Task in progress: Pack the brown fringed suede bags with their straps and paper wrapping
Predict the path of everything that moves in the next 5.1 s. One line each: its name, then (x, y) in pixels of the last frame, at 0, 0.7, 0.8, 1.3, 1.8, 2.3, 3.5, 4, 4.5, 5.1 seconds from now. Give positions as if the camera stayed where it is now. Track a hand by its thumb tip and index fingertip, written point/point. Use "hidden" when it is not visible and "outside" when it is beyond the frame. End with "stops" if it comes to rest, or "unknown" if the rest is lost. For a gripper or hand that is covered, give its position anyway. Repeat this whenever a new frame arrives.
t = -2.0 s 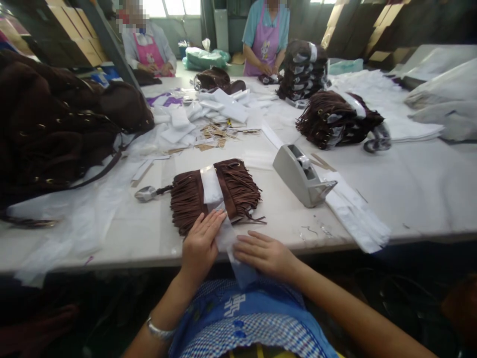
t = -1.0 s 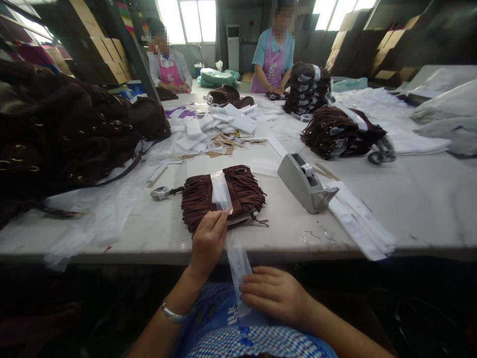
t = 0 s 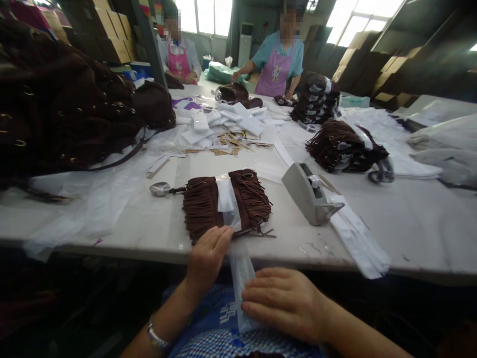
white wrapping paper strip: (241, 271) (244, 232) (234, 214) (231, 213) (230, 211) (230, 210) hidden hidden (232, 202) (230, 211)
left hand: (226, 240)/(234, 229) (222, 241)/(228, 231) (224, 241)/(227, 230) (224, 237)/(225, 223) (221, 236)/(227, 224) (232, 213)/(233, 196) unknown
right hand: (261, 319)/(246, 309) (251, 216)/(234, 216) (242, 200)/(229, 200) (228, 194)/(232, 196) (227, 191)/(231, 193) (227, 187)/(230, 180) (347, 191)/(345, 194) (349, 211)/(346, 215) (317, 212)/(309, 211) (228, 185)/(231, 187)

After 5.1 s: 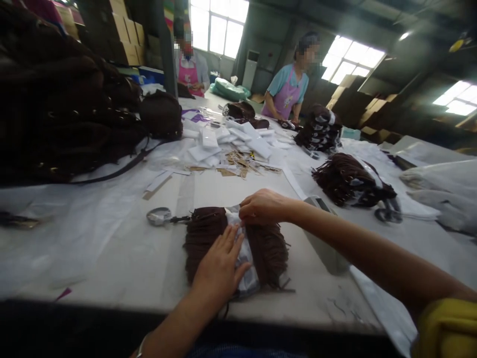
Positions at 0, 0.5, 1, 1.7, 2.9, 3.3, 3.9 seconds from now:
brown fringed suede bag with wrapped strap: (236, 249) (235, 248) (236, 248) (246, 245) hidden (243, 254) (237, 250)
white wrapping paper strip: (243, 254) (243, 251) (244, 252) (247, 252) hidden (254, 254) (247, 260)
left hand: (247, 260)/(244, 235) (245, 261)/(244, 235) (245, 260)/(247, 234) (241, 300)/(246, 287) unknown
right hand: (244, 223)/(247, 225) (232, 221)/(227, 211) (239, 204)/(233, 194) (276, 291)/(265, 285) unknown

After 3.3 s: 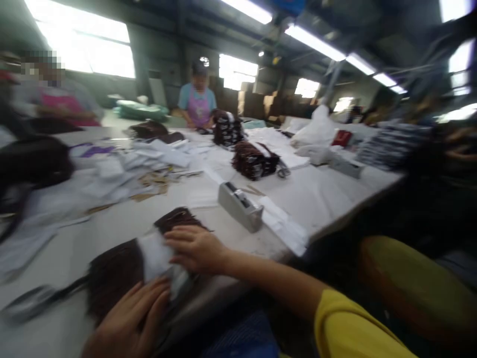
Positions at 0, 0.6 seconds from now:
white wrapping paper strip: (160, 261) (168, 269)
left hand: (164, 297)/(168, 279) (173, 277)/(161, 248)
right hand: (167, 267)/(164, 249) (157, 250)/(154, 229)

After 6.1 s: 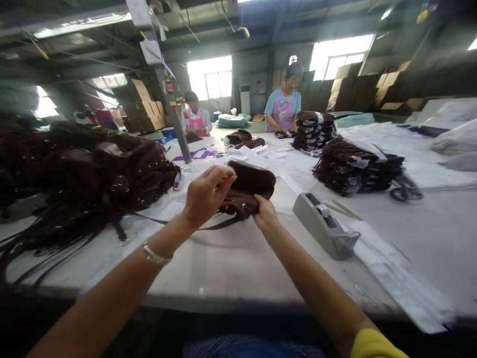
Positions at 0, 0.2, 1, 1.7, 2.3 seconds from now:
brown suede bag with loose strap: (244, 189) (253, 193) (266, 195) (252, 213) (255, 199)
left hand: (234, 181)/(235, 179) (234, 225)/(233, 216) (171, 218)/(168, 219) (201, 263)/(193, 268) (199, 311)/(200, 324)
right hand: (254, 194)/(254, 188) (263, 196)/(258, 190) (272, 204)/(271, 203) (244, 226)/(244, 237) (263, 212)/(251, 209)

